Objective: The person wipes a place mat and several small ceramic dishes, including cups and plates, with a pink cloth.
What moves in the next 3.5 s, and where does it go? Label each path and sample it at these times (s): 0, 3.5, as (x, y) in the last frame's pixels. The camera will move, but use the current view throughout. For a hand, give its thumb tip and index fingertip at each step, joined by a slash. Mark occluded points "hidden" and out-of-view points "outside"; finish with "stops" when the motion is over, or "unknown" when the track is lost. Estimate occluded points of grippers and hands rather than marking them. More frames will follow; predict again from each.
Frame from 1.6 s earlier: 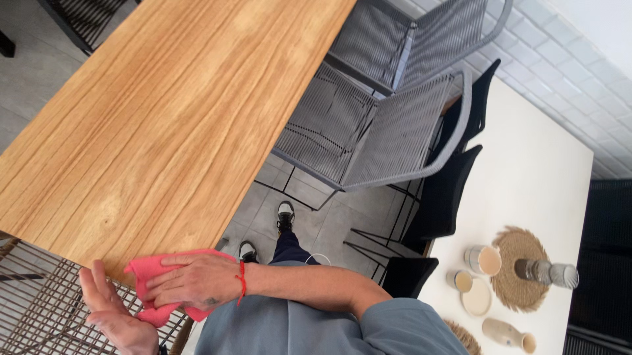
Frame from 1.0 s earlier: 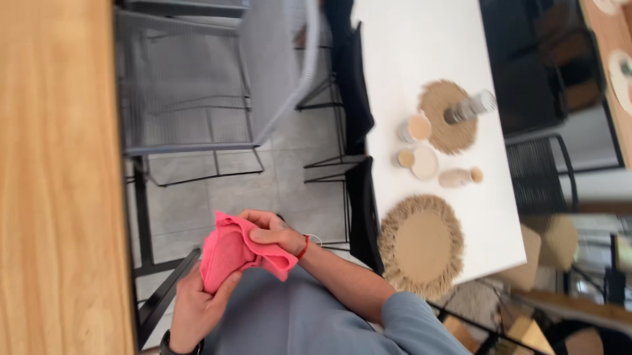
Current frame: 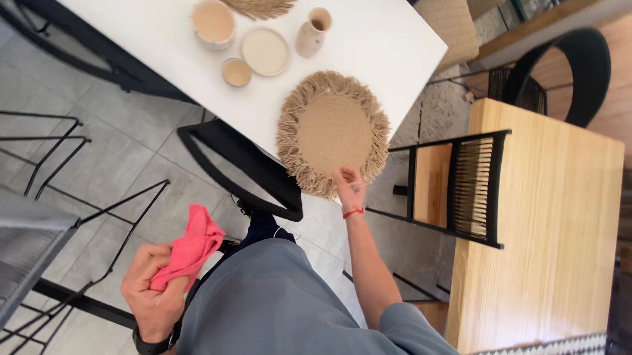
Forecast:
pink cloth: (191, 248) (176, 334)
round jute place mat with thick fringe: (334, 133) outside
left hand: (179, 266)/(181, 273) (164, 344)/(156, 337)
right hand: (333, 171)/(338, 169) (29, 305)/(29, 280)

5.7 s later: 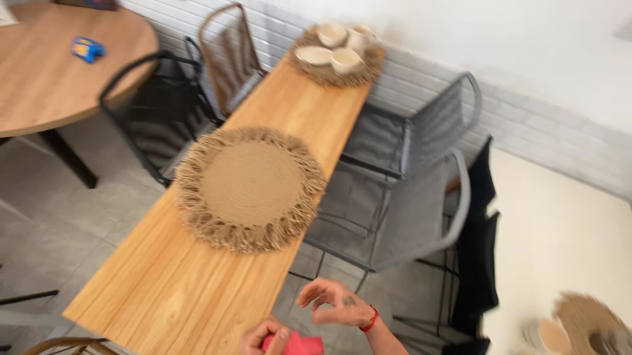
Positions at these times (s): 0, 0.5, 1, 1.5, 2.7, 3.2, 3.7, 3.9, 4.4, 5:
pink cloth: (296, 345) (350, 327) outside outside outside outside outside outside (456, 353) (376, 307)
large cream mug with blue grid lines: (548, 337) (548, 337) (548, 337) (548, 337) (548, 337) (538, 344) (523, 329) (478, 349) (395, 347) (338, 298)
left hand: (286, 328)/(284, 340) (336, 316)/(332, 297) (408, 353)/(409, 340) outside unknown
right hand: (312, 315)/(302, 297) (362, 345)/(378, 346) outside outside outside outside (539, 332)/(537, 338) (489, 337)/(493, 347) (410, 327)/(421, 338) (381, 325)/(385, 326)

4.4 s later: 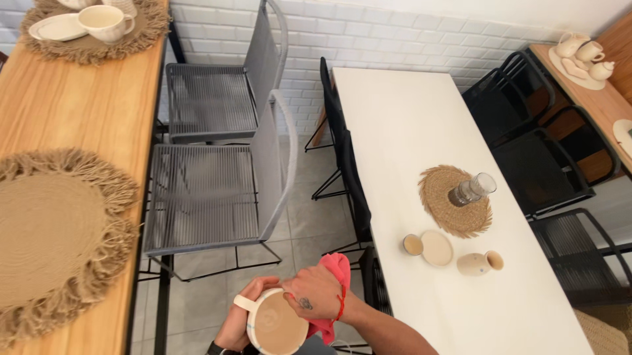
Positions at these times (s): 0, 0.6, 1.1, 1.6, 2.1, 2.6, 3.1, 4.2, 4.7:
pink cloth: (332, 291) (213, 316) (220, 319) (244, 327) outside outside outside outside outside
large cream mug with blue grid lines: (276, 321) (203, 311) (220, 306) (196, 322) (157, 347) outside outside outside outside
left hand: (260, 282)/(278, 283) (214, 281)/(251, 275) (205, 293)/(219, 278) (211, 318)/(190, 293) (160, 334)/(148, 315) outside outside outside outside
right hand: (285, 293)/(300, 296) (223, 332)/(231, 329) (228, 328)/(221, 330) (226, 327)/(210, 326) (209, 346)/(208, 348) outside outside outside outside

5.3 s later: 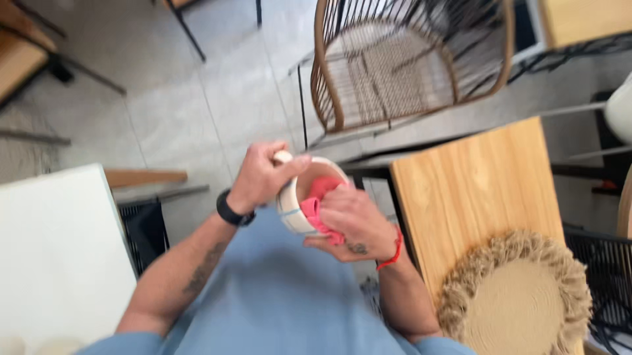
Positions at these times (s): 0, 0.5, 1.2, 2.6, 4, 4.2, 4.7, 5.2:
pink cloth: (321, 205) (380, 229) (358, 307) (430, 248) (405, 245) (395, 225) (410, 234) (377, 232)
large cream mug with blue grid lines: (310, 195) (348, 180) (375, 226) (392, 213) (386, 210) (366, 209) (392, 216) (391, 196)
left hand: (308, 161)/(281, 173) (324, 126)/(314, 154) (396, 192)/(369, 173) (390, 186)/(359, 187) (399, 195)/(379, 178) (393, 197)/(377, 182) (391, 205)/(358, 202) (371, 199)/(332, 207)
right hand: (306, 238)/(334, 232) (345, 222)/(357, 225) (350, 260)/(331, 252) (396, 220)/(380, 229) (384, 229)/(389, 235) (384, 214)/(404, 222) (383, 223)/(395, 225) (361, 207)/(363, 206)

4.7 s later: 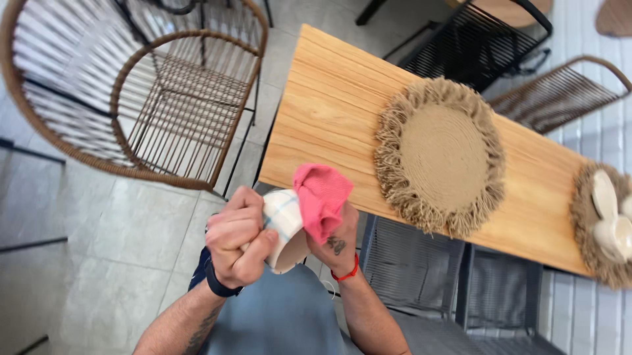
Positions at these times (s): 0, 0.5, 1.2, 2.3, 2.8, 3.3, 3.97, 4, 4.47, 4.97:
pink cloth: (322, 199) (302, 228) (332, 187) (356, 332) (331, 334) (321, 315) (401, 250) (411, 254) (409, 284) (397, 278)
large cream mug with blue grid lines: (284, 229) (263, 226) (284, 196) (362, 264) (339, 304) (349, 297) (409, 217) (418, 210) (461, 148) (457, 150)
left hand: (273, 226)/(254, 252) (250, 251)/(239, 283) (272, 184)/(245, 212) (335, 276)/(320, 255) (304, 291)/(298, 288) (319, 286)/(300, 279) (387, 240)/(380, 224) (403, 237)/(395, 218) (441, 159)/(444, 148) (437, 159)/(430, 150)
right hand: (298, 216)/(308, 205) (272, 228)/(273, 226) (302, 192)/(311, 184) (358, 302)/(358, 322) (329, 313)/(322, 317) (347, 293)/(357, 286) (388, 255)/(396, 250) (398, 257)/(411, 251) (411, 304)/(431, 300) (400, 295)/(421, 294)

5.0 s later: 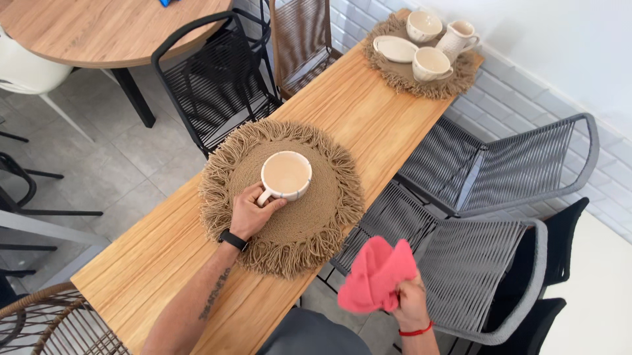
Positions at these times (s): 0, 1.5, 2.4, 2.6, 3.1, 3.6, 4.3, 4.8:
pink cloth: (377, 275) outside outside outside outside outside outside outside
large cream mug with blue grid lines: (286, 176) hidden hidden hidden hidden hidden (302, 192) (302, 192)
left hand: (285, 200)/(275, 197) (293, 301)/(304, 286) outside outside outside outside (392, 344)/(401, 343) outside
right hand: (392, 283)/(400, 263) outside outside outside outside outside outside outside

